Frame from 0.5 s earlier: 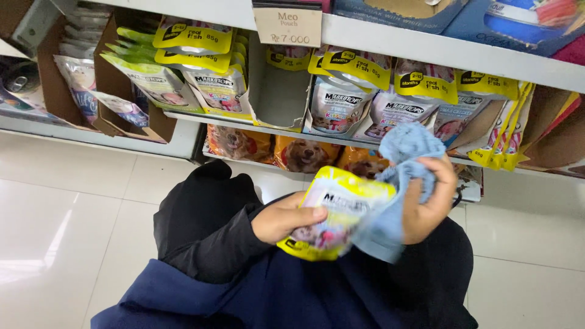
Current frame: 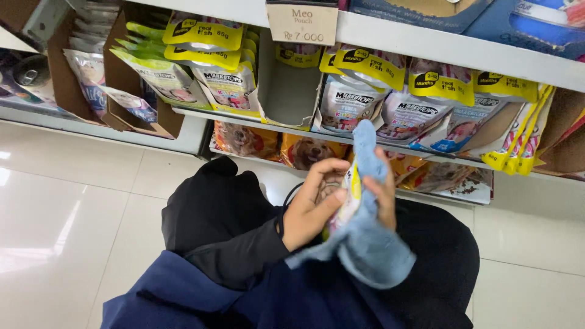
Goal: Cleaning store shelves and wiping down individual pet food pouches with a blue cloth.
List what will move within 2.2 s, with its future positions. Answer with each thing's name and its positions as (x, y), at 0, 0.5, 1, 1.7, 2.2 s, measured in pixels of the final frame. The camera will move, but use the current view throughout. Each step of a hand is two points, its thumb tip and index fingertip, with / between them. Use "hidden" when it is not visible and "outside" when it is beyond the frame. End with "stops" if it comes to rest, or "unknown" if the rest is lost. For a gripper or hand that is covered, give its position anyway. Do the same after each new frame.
yellow pet food pouch: (344, 201) (333, 184) (350, 170) (351, 174) (343, 203)
blue cloth: (367, 224) (343, 198) (312, 207) (313, 212) (365, 211)
left hand: (344, 195)/(338, 161) (319, 181)/(349, 181) (309, 173)/(338, 176) (311, 190)/(341, 178) (335, 209)/(366, 194)
right hand: (365, 187)/(372, 158) (353, 192)/(352, 174) (318, 217)/(306, 208) (313, 230)/(301, 220) (378, 203)/(385, 184)

